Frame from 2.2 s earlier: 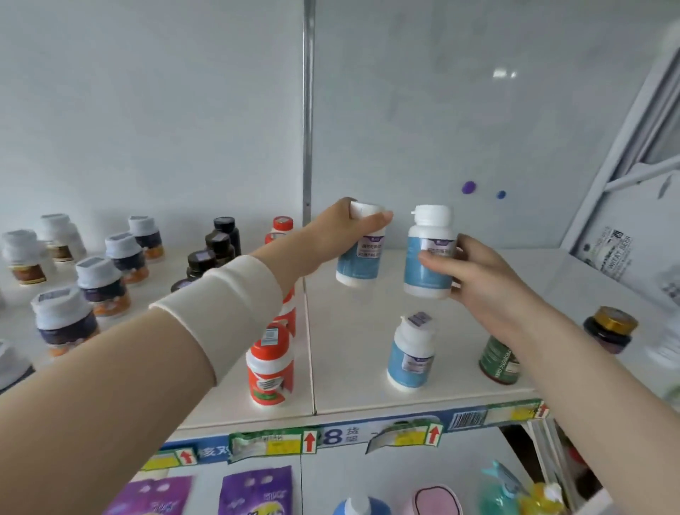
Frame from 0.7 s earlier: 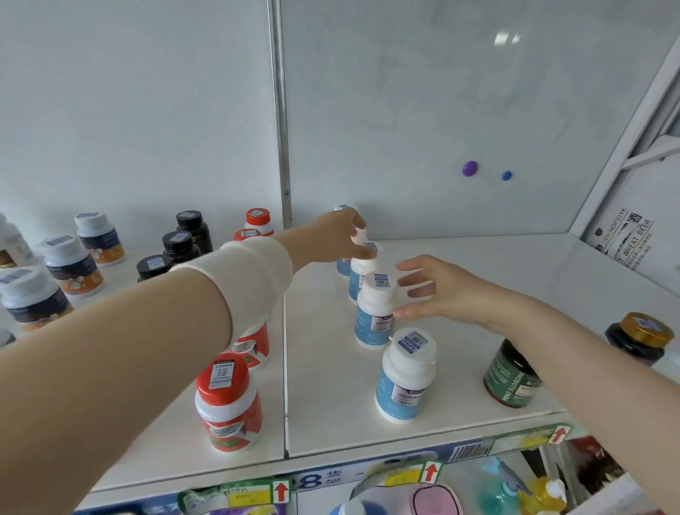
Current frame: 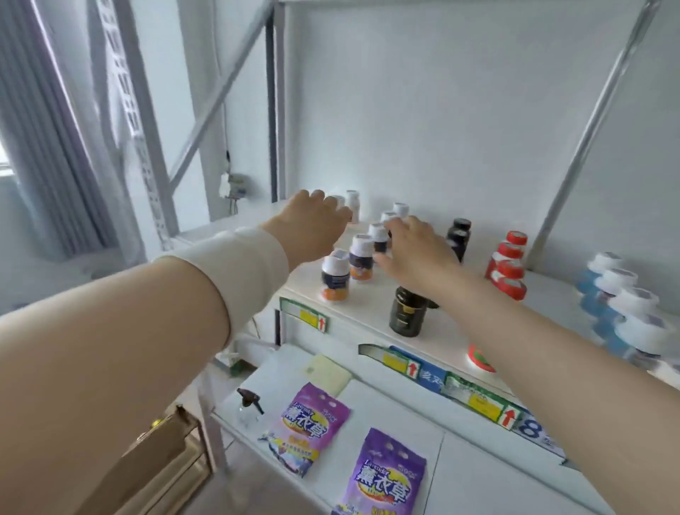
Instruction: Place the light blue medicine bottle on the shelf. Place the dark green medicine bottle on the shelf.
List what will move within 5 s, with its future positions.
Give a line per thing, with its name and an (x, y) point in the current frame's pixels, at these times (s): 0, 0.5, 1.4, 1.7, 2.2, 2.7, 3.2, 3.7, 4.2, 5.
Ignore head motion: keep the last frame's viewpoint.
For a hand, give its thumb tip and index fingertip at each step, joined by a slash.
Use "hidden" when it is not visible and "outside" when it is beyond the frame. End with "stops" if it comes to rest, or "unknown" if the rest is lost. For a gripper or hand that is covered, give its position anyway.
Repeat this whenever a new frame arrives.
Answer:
dark green bottle with silver cap: hidden (76, 489) (76, 489) (86, 498) (50, 483) (35, 368) (121, 296) (485, 346) outside outside
dark green bottle with silver cap: hidden (98, 471) (98, 471) (107, 479) (91, 449) (96, 376) (169, 346) (551, 449) outside outside
left hand: (331, 234)/(338, 207) (14, 331)/(23, 315) (73, 479)/(61, 496) (87, 484)/(77, 504) (53, 472)/(46, 483) (49, 357)/(49, 358) (152, 278)/(150, 283) (523, 305)/(512, 312) outside outside
right hand: (376, 248)/(386, 222) (86, 335)/(98, 312) (91, 476)/(97, 457) (99, 487)/(102, 474) (85, 461)/(86, 441) (90, 387)/(98, 376) (169, 354)/(181, 345) (532, 448)/(527, 413) outside outside

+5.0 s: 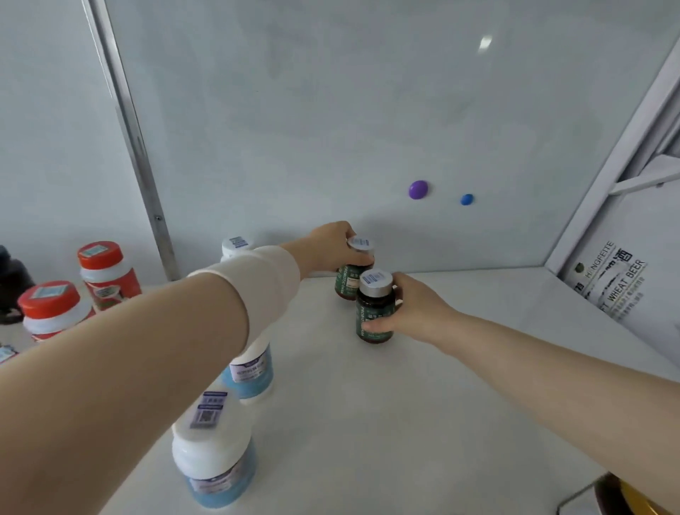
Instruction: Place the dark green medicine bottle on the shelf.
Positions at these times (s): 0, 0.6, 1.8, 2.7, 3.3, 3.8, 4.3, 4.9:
dark green bottle with silver cap: (375, 307) (366, 302) (364, 286) stops

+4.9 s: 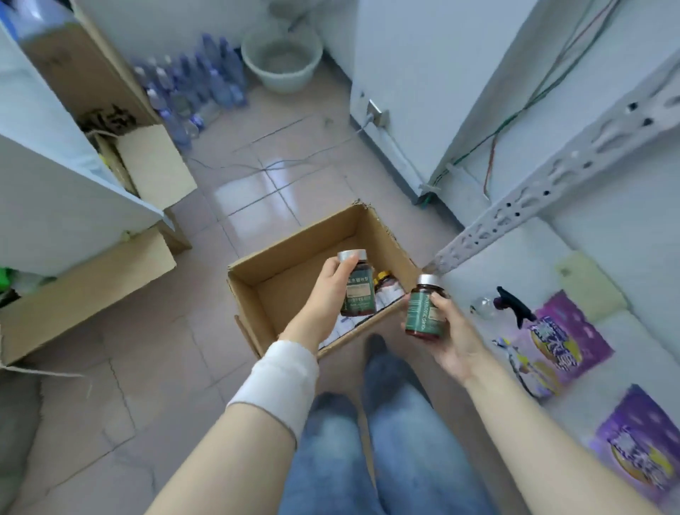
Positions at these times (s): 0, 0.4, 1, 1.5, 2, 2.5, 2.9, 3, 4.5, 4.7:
dark green bottle with silver cap: (357, 284) (667, 432) hidden hidden hidden hidden hidden hidden hidden hidden
dark green bottle with silver cap: (426, 307) outside hidden hidden hidden hidden hidden hidden hidden hidden
left hand: (357, 254)/(359, 263) outside unknown
right hand: (426, 292)/(415, 290) outside unknown

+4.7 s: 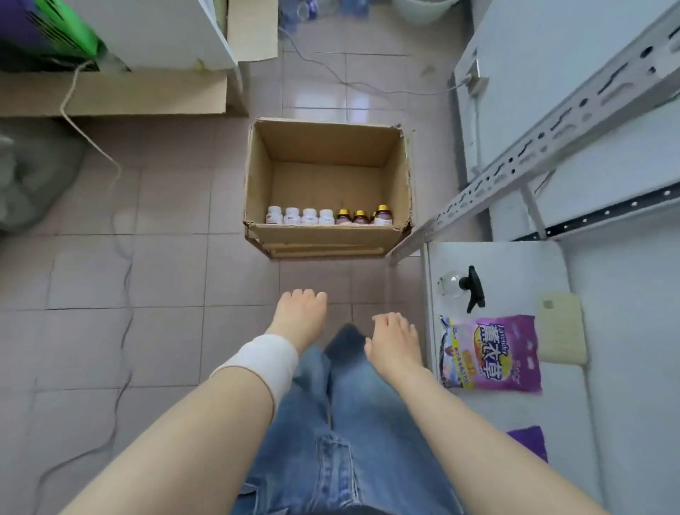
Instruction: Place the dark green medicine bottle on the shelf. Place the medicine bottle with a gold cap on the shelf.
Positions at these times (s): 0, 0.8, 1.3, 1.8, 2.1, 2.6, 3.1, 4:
brown bottle with gold cap: (343, 218) (343, 218) (343, 228) (344, 162) (353, 110) (470, 140) hidden hidden
brown bottle with gold cap: (382, 217) (382, 217) (376, 219) (383, 185) (399, 165) (475, 264) hidden hidden
left hand: (314, 310)/(315, 300) (344, 204)/(338, 197) (351, 214)/(345, 211) (343, 152)/(342, 145) (357, 91)/(359, 84) (549, 76)/(559, 93) unknown
right hand: (368, 335)/(376, 314) (375, 208)/(380, 193) (368, 221)/(366, 209) (374, 181)/(385, 179) (391, 159)/(401, 158) (450, 253)/(480, 238) unknown

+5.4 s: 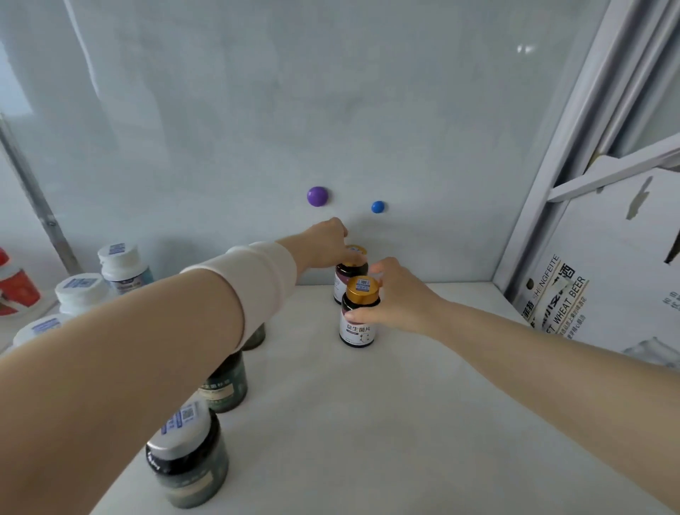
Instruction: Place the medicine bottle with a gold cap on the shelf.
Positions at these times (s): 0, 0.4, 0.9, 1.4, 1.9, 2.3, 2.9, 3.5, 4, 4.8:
left hand: (366, 255)/(345, 232) (242, 254)/(241, 220) unknown
right hand: (339, 317)/(362, 280) (286, 283)/(314, 241) unknown

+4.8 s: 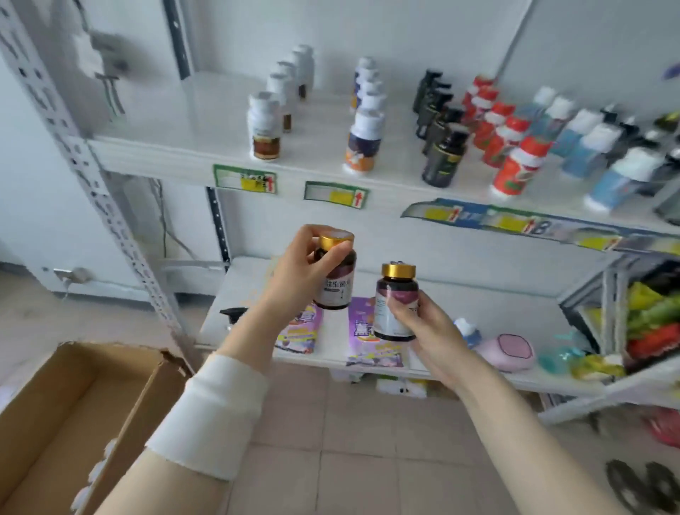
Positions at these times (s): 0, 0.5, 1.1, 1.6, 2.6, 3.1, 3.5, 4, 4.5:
brown bottle with gold cap: (335, 271) outside outside outside outside hidden hidden hidden hidden
brown bottle with gold cap: (396, 302) outside outside outside outside hidden hidden hidden hidden
left hand: (348, 246)/(341, 241) outside outside outside outside (525, 118)/(505, 87) (249, 398)/(218, 385) (231, 505)/(220, 504) (117, 462)/(103, 470)
right hand: (388, 305)/(376, 289) outside outside outside outside (547, 117)/(536, 84) (280, 369)/(267, 342) (262, 432)/(250, 421) (138, 410)/(134, 404)

